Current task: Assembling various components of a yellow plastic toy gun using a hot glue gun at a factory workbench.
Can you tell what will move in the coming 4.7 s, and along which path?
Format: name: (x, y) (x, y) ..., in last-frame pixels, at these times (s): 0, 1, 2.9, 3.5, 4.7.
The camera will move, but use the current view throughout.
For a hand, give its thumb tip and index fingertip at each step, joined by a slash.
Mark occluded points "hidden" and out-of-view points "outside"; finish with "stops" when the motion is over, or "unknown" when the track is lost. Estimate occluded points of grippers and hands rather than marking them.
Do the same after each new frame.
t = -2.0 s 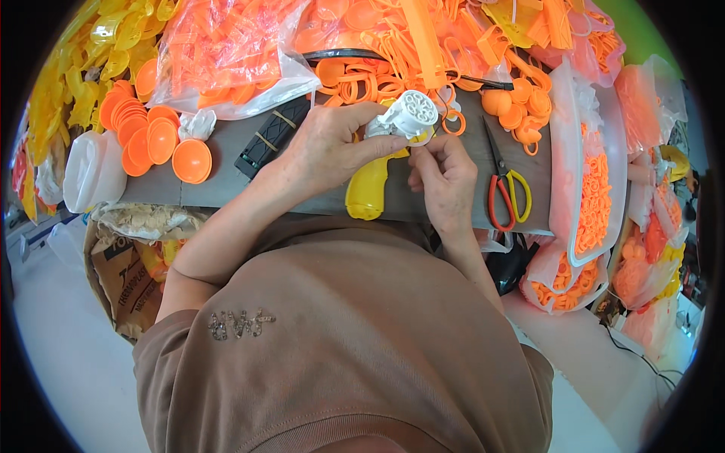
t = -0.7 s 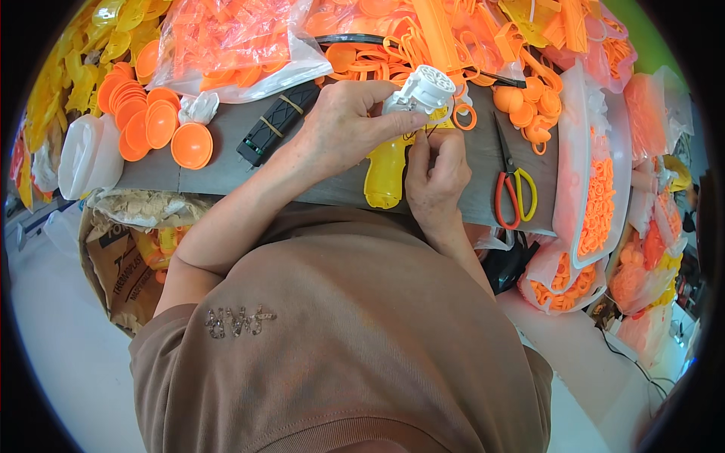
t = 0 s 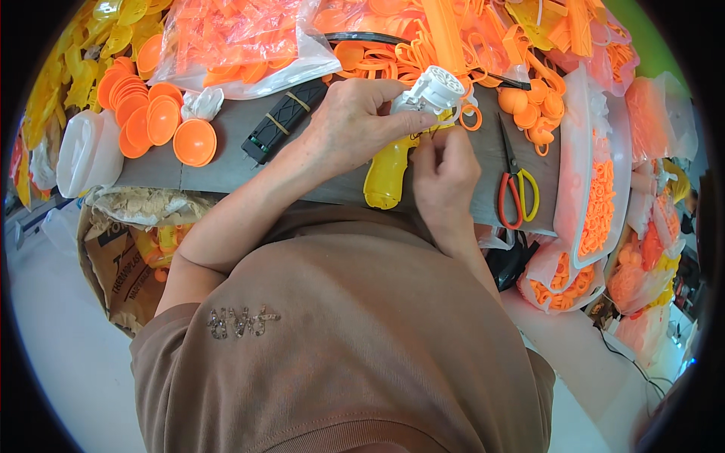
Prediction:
white bubble motor unit with tube: (431, 95) (454, 105) (467, 131) (460, 131) (449, 135)
orange battery compartment: (444, 31) (444, 31) hidden (373, 134) (383, 131)
left hand: (428, 121)/(401, 118) (445, 125)/(427, 107) (461, 81)/(474, 78) (396, 154)/(392, 116) (397, 138)/(384, 114)
right hand: (425, 137)/(435, 146) (418, 142)/(424, 125) (506, 134)/(487, 109) (494, 133)/(478, 114) (472, 137)/(463, 119)

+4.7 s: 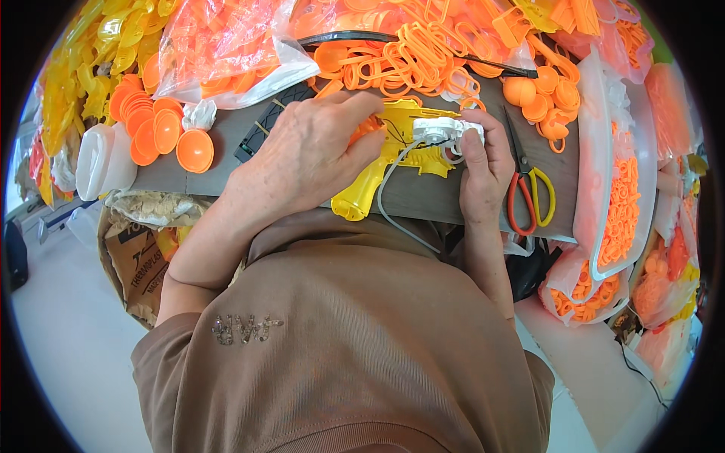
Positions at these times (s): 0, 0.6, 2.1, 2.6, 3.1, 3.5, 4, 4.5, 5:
white bubble motor unit with tube: (445, 131) (445, 130) (421, 129) (416, 130) (421, 166) (387, 140) (362, 103) (356, 101) (353, 99)
yellow toy gun shell: (387, 138) (387, 138) (387, 138) (387, 138) (387, 138) (370, 171) (389, 139) (377, 137) (366, 139)
orange battery compartment: (365, 131) (380, 133) hidden hidden hidden (327, 165) (334, 182) (336, 190) (327, 191)
left hand: (380, 138)/(367, 114) (374, 126)/(385, 92) (390, 142)/(382, 131) (382, 159)/(386, 150) (384, 172)/(411, 145) (357, 153)/(371, 110) (361, 133)/(350, 82) (351, 136)/(346, 82) (343, 138)/(343, 84)
right hand: (469, 132)/(461, 113) (470, 130)/(462, 113) (420, 134)/(420, 114) (416, 132)/(423, 105) (396, 165)/(412, 125) (396, 205)/(411, 133) (394, 167)/(396, 98) (377, 157)/(385, 82) unknown

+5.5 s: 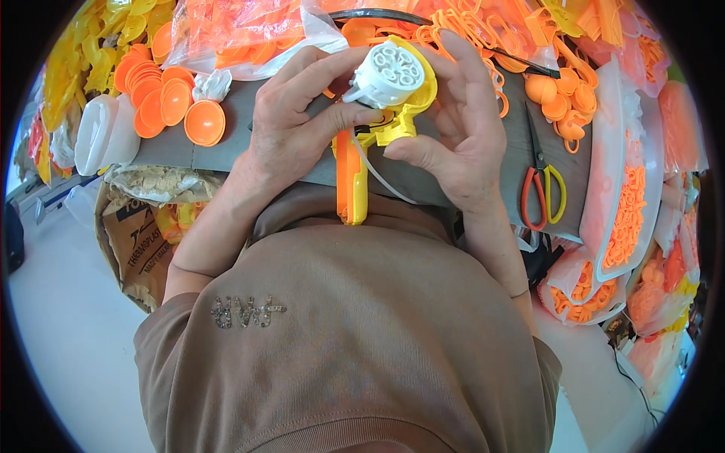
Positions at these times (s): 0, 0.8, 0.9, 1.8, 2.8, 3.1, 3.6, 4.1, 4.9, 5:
white bubble motor unit with tube: (386, 77) (477, 119) (477, 111) (462, 103) stops
yellow toy gun shell: (391, 119) (449, 137) (452, 129) (412, 111) stops
orange battery compartment: (346, 170) (379, 174) (382, 161) (394, 122) stops
red and yellow handled scissors: (540, 172) (540, 172) (540, 172) (540, 169) (442, 262) (437, 261) (438, 261) (449, 257) (534, 164) (534, 164)
left hand: (369, 118)/(370, 56) (444, 126)/(472, 103) (449, 119)/(467, 99) (421, 227)/(426, 211) (416, 240)/(415, 240) (413, 239)/(415, 239) (414, 238)/(413, 240) (416, 253)/(413, 245) (91, 129)/(84, 124) (101, 124)/(94, 115)
right hand: (382, 157)/(440, 36) (449, 156)/(485, 100) (456, 146)/(493, 100) (547, 195)/(560, 173) (425, 294)/(439, 246) (422, 285)/(436, 243) (424, 281)/(436, 244) (432, 275)/(450, 235) (446, 203)/(447, 188) (426, 210)/(426, 198)

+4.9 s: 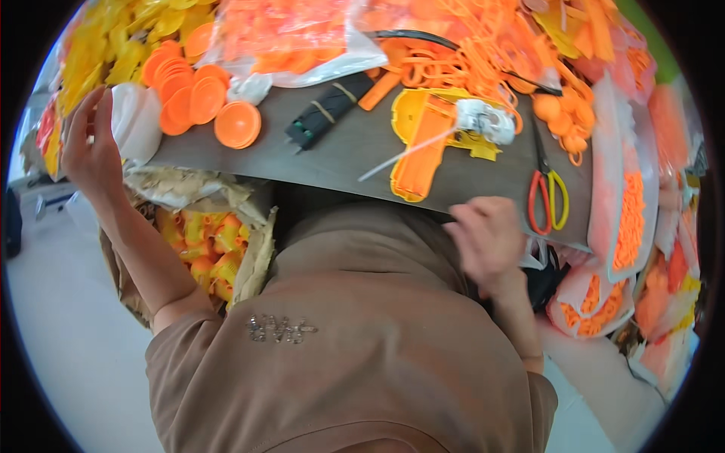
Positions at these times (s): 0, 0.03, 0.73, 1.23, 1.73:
left hand: (121, 105)/(113, 99) (137, 97)/(131, 85) (414, 185)/(432, 181) (478, 191)/(491, 184) (493, 175)/(500, 164)
right hand: (473, 218)/(477, 202) (454, 225)/(459, 210) (539, 207)/(551, 203) (615, 193)/(619, 187) (640, 197)/(640, 185)

